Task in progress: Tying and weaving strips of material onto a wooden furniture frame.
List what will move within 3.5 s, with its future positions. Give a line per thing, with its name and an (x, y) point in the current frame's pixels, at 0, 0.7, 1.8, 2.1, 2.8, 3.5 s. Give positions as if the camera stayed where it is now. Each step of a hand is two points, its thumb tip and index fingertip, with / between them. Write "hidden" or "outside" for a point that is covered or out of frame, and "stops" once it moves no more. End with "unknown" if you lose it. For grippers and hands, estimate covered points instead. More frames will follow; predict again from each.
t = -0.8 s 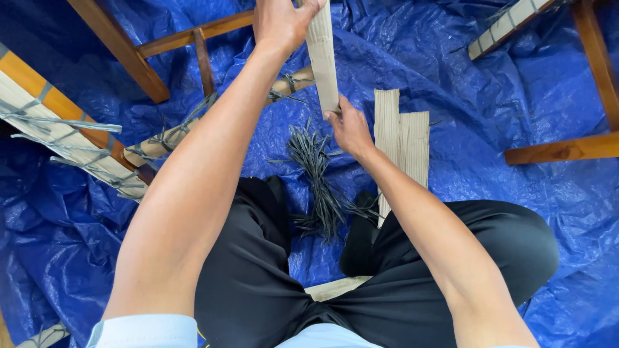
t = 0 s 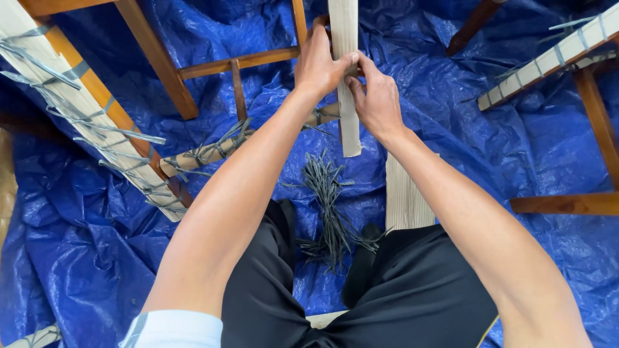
left hand: (355, 56)/(328, 17) (348, 33)/(333, 23) (347, 30)/(333, 31) (342, 26)/(331, 29) stops
right hand: (350, 77)/(353, 50) (348, 73)/(349, 51) (350, 69)/(352, 51) (352, 64)/(353, 53) (347, 90)/(353, 80) (347, 92)/(351, 84)

